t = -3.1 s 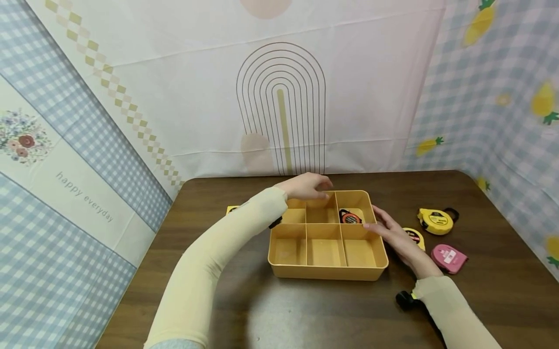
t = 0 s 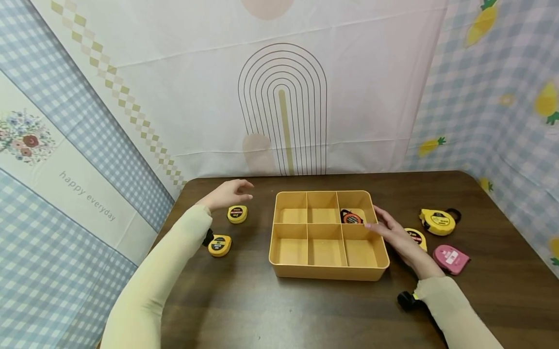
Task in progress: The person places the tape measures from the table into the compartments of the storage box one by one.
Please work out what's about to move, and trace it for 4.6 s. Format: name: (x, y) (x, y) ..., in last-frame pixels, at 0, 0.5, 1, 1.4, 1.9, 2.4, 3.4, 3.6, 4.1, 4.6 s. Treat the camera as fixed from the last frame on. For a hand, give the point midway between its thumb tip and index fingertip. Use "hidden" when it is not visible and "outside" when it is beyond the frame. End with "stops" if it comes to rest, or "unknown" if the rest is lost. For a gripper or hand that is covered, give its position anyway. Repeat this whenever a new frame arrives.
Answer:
left hand: (255, 192) (250, 196) (245, 202) (245, 205) (244, 210) (244, 212) (244, 215) stops

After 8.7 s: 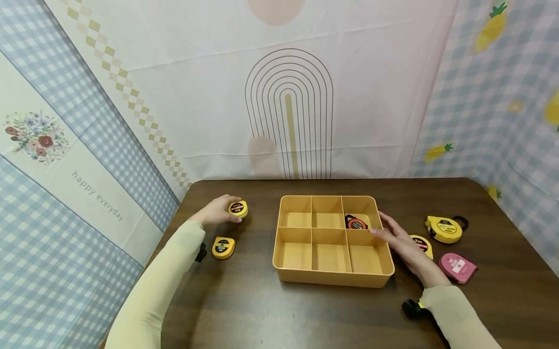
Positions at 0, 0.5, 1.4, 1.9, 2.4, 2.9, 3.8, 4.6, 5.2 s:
small yellow tape measure with black and red label: (238, 208) (236, 202) (235, 197) (237, 197) (238, 197) (239, 198) (242, 198) (243, 196) (248, 194)
left hand: (243, 209) (243, 203) (241, 198) (243, 197) (244, 198) (245, 198) (247, 199) (249, 197) (254, 195)

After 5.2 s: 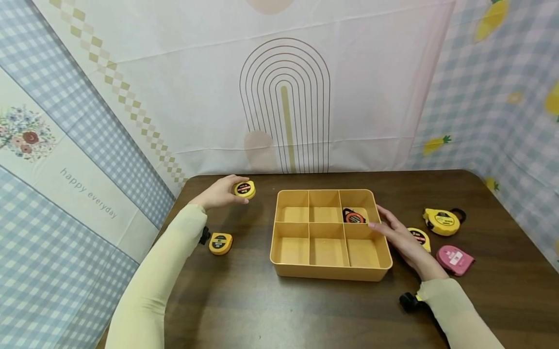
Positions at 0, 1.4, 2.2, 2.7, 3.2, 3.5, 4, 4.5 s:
small yellow tape measure with black and red label: (245, 189) (262, 183) (270, 178) (278, 174) (282, 175) (286, 177) (295, 180) (307, 177)
left hand: (251, 190) (268, 185) (276, 179) (285, 176) (289, 176) (292, 179) (302, 183) (314, 181)

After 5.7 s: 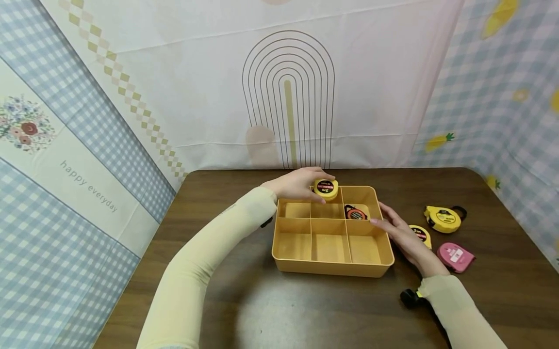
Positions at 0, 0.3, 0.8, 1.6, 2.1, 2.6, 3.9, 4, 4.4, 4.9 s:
small yellow tape measure with black and red label: (326, 188) (328, 191) (329, 194) (329, 198) (329, 203) (329, 204) (329, 204) (327, 211) stops
left hand: (332, 191) (334, 194) (335, 199) (335, 202) (335, 206) (336, 206) (335, 205) (335, 204) (334, 201) (334, 199)

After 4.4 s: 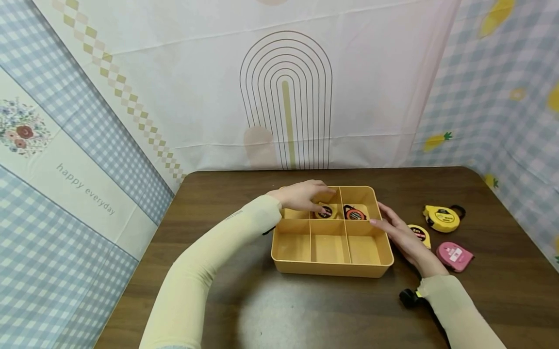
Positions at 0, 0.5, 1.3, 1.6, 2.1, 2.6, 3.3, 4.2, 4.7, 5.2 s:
left hand: (332, 201) (332, 199) (327, 197) (324, 196) (319, 195) (313, 195) (301, 193) (280, 193) (269, 195) (257, 200)

